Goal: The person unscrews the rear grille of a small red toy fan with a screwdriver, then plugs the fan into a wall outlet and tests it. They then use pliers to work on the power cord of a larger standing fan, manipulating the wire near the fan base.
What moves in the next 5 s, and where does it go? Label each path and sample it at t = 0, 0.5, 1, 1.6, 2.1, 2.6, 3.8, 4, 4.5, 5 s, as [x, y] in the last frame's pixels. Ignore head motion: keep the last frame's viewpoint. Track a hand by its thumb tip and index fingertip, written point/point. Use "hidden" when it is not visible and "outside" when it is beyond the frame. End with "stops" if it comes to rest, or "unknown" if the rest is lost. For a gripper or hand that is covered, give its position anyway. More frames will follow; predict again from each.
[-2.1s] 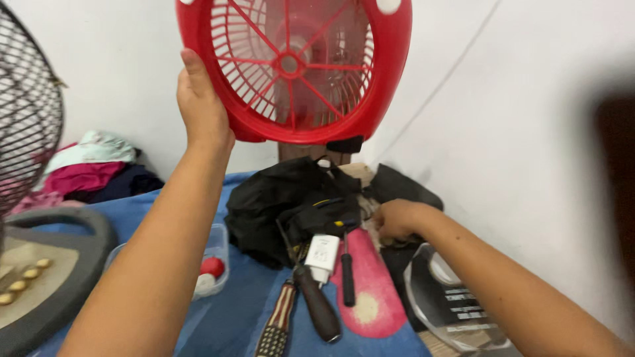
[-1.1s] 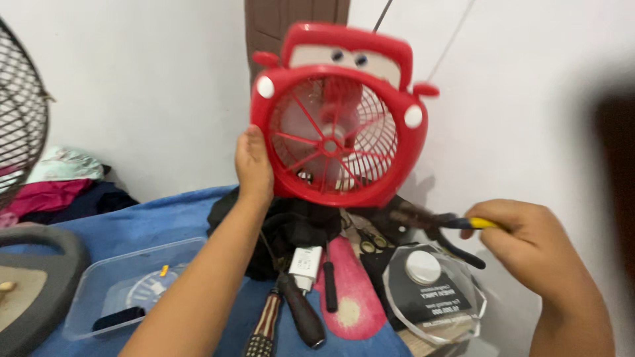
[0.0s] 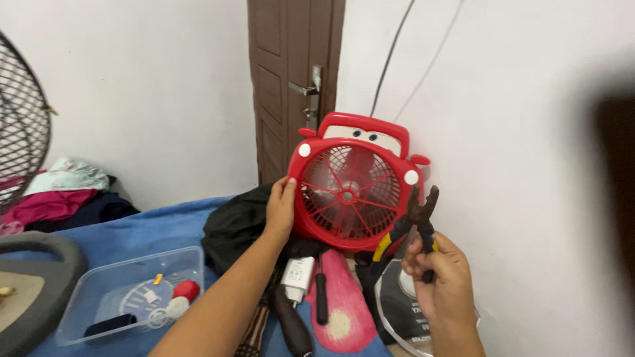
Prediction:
red car-shaped toy fan: [353, 184] [173, 234] stops
pliers with blue and yellow handles: [417, 222] [341, 203] [173, 189] [181, 172] [133, 206] [98, 240] [53, 240] [34, 250] [47, 240] [121, 237]
large fan with wire grille and gray base: [16, 159] [16, 159] [16, 159] outside outside outside outside outside outside outside
left hand: [293, 173]/[293, 170] [273, 197]/[256, 172] [36, 277]/[17, 247] [35, 226]/[38, 212] outside outside outside outside unknown
right hand: [422, 259]/[417, 251] [346, 233]/[335, 234] [183, 193]/[167, 210] [182, 178]/[170, 189] [128, 230]/[120, 236] [100, 270]/[91, 272] [44, 281]/[28, 214] [17, 300]/[17, 217] [31, 281]/[23, 215] [98, 272]/[95, 228]

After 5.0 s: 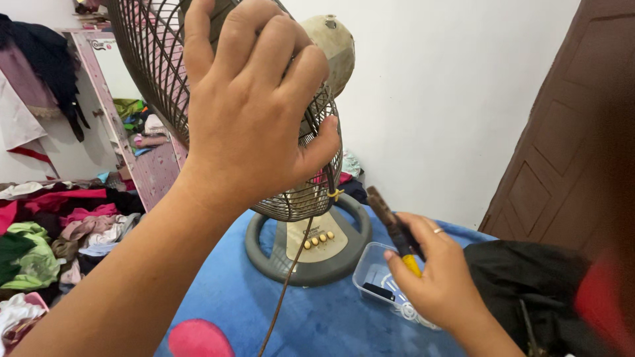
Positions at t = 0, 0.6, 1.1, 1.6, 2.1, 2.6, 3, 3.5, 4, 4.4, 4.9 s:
pliers with blue and yellow handles: [397, 230] [417, 226] [409, 233] [405, 235] [367, 229] [361, 255] [360, 258] [363, 255] [379, 233] [418, 214] [401, 223]
large fan with wire grille and gray base: [268, 137] [273, 135] [279, 130] [277, 127] [268, 128] [261, 131] [261, 138] [263, 135] [274, 130] [284, 131] [284, 131]
small yellow wire tie: [335, 194] [335, 194] [335, 194] [335, 194] [335, 194] [335, 194] [312, 211] [317, 209] [387, 176] stops
left hand: [316, 118]/[305, 78] [338, 109]/[328, 62] [351, 103]/[342, 59] [340, 105]/[340, 61] [308, 108]/[303, 74] [285, 127]/[277, 94] [279, 136]/[270, 106] [286, 136]/[278, 106] [322, 113]/[316, 81] [390, 140]/[378, 97] [397, 265]/[392, 219]
right hand: [387, 252]/[395, 218] [413, 239]/[386, 221] [395, 259]/[387, 247] [393, 253]/[378, 243] [372, 259]/[341, 249] [384, 272]/[328, 287] [389, 268]/[326, 287] [394, 261]/[357, 267] [382, 229]/[360, 236] [406, 235]/[405, 226] [402, 226]/[394, 226]

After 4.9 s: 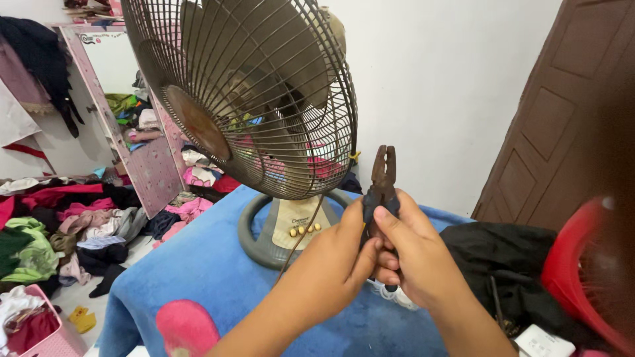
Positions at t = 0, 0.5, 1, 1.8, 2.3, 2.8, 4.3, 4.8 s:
pliers with blue and yellow handles: [380, 206] [376, 213] [394, 186] [382, 193] [347, 206] [346, 207] [390, 164] [361, 204]
large fan with wire grille and gray base: [268, 119] [268, 119] [268, 119] [269, 113] [245, 120] [250, 122] [260, 121] [259, 123]
small yellow wire tie: [354, 156] [354, 156] [354, 156] [354, 156] [354, 156] [299, 175] [308, 172] [311, 175]
left hand: [374, 245]/[371, 202] [376, 259]/[373, 223] [371, 214]/[359, 172] [331, 154]/[340, 111] [285, 158]/[280, 130] [288, 159]/[279, 135] [291, 151]/[292, 127] [291, 155]/[291, 137]
right hand: [382, 210]/[375, 210] [378, 229]/[364, 213] [413, 213]/[387, 205] [380, 220]/[393, 201] [347, 238]/[361, 215] [344, 239]/[360, 221] [404, 188]/[399, 165] [376, 209]/[330, 223]

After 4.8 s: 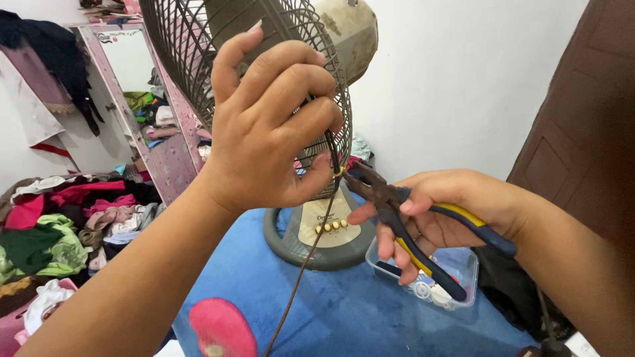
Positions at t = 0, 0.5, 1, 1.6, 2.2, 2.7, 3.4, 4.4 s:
pliers with blue and yellow handles: [390, 201] [389, 196] [390, 194] [391, 193] [403, 181] [390, 217] [352, 217] [411, 230]
large fan with wire grille and gray base: [283, 119] [284, 120] [284, 123] [274, 122] [283, 121] [279, 122] [265, 118] [288, 123]
small yellow wire tie: [340, 173] [341, 172] [342, 174] [333, 177] [346, 172] [337, 183] [306, 185] [341, 174]
left hand: [319, 152]/[319, 133] [319, 151]/[318, 134] [314, 151]/[321, 132] [300, 153]/[308, 135] [310, 146]/[321, 128] [321, 164]/[314, 144] [301, 164]/[279, 146] [331, 184]/[333, 150]
right hand: [408, 207]/[357, 221] [403, 200]/[358, 218] [390, 196]/[379, 223] [381, 225]/[390, 217] [401, 199]/[416, 178] [391, 213]/[380, 251] [344, 226]/[356, 249] [419, 223]/[393, 224]

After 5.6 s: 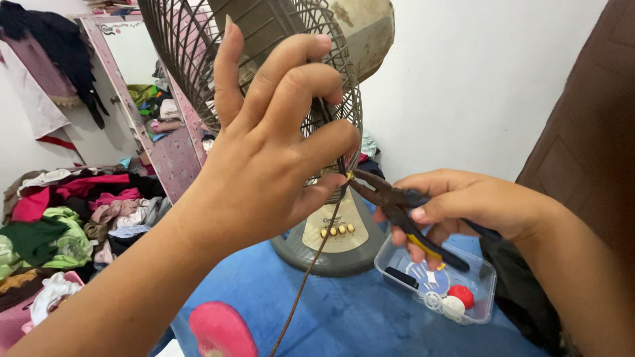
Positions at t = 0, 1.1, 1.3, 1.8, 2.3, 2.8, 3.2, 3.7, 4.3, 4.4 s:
pliers with blue and yellow handles: [399, 204] [395, 191] [396, 183] [425, 175] [412, 171] [422, 179] [420, 176] [438, 170] [421, 181] [428, 177]
large fan with wire grille and gray base: [290, 119] [294, 116] [295, 118] [301, 116] [306, 114] [299, 117] [295, 114] [308, 113] stops
small yellow wire tie: [349, 176] [345, 172] [346, 172] [364, 170] [379, 166] [383, 168] [384, 162] [400, 160] stops
left hand: [333, 181]/[336, 152] [333, 183]/[337, 147] [334, 181]/[337, 146] [350, 176]/[359, 154] [372, 163]/[380, 149] [372, 157]/[380, 150] [369, 150]/[388, 136] [375, 173]/[377, 146] [381, 165]/[382, 144] [384, 165]/[382, 142]
right hand: [419, 217]/[381, 221] [376, 214]/[384, 199] [383, 206]/[394, 182] [404, 195]/[391, 178] [393, 159]/[386, 166] [384, 172]/[394, 166] [391, 175]/[394, 164] [393, 165]/[410, 163] [394, 163]/[413, 170] [394, 164]/[412, 164]

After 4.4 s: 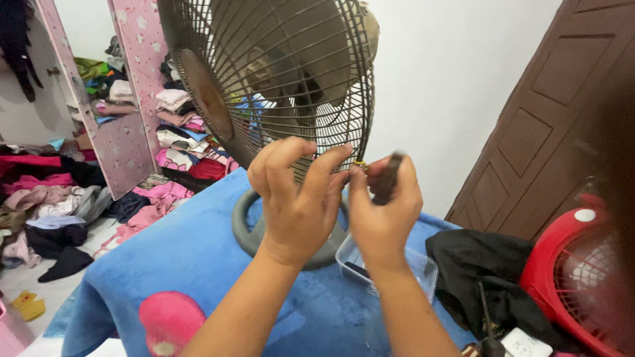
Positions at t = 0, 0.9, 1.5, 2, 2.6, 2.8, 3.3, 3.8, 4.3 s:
pliers with blue and yellow handles: [385, 184] [417, 219] [391, 225] [390, 220] [389, 214] [386, 210] [381, 208] [373, 204] [392, 196]
large fan with wire grille and gray base: [280, 109] [280, 111] [280, 115] [280, 116] [275, 115] [272, 114] [262, 116] [270, 108] [272, 111]
small yellow wire tie: [360, 165] [367, 166] [367, 166] [360, 167] [353, 167] [351, 166] [339, 166] stops
left hand: [346, 169]/[346, 146] [352, 189]/[345, 164] [345, 184]/[334, 167] [345, 185]/[333, 168] [340, 186]/[326, 166] [338, 187]/[322, 167] [329, 187]/[312, 169] [331, 182]/[314, 161] [332, 184]/[316, 164]
right hand: [355, 170]/[372, 171] [447, 232]/[395, 231] [424, 235]/[375, 240] [422, 232]/[370, 233] [426, 219]/[371, 231] [427, 204]/[359, 228] [414, 204]/[362, 233] [402, 193]/[375, 241] [390, 211]/[402, 211]

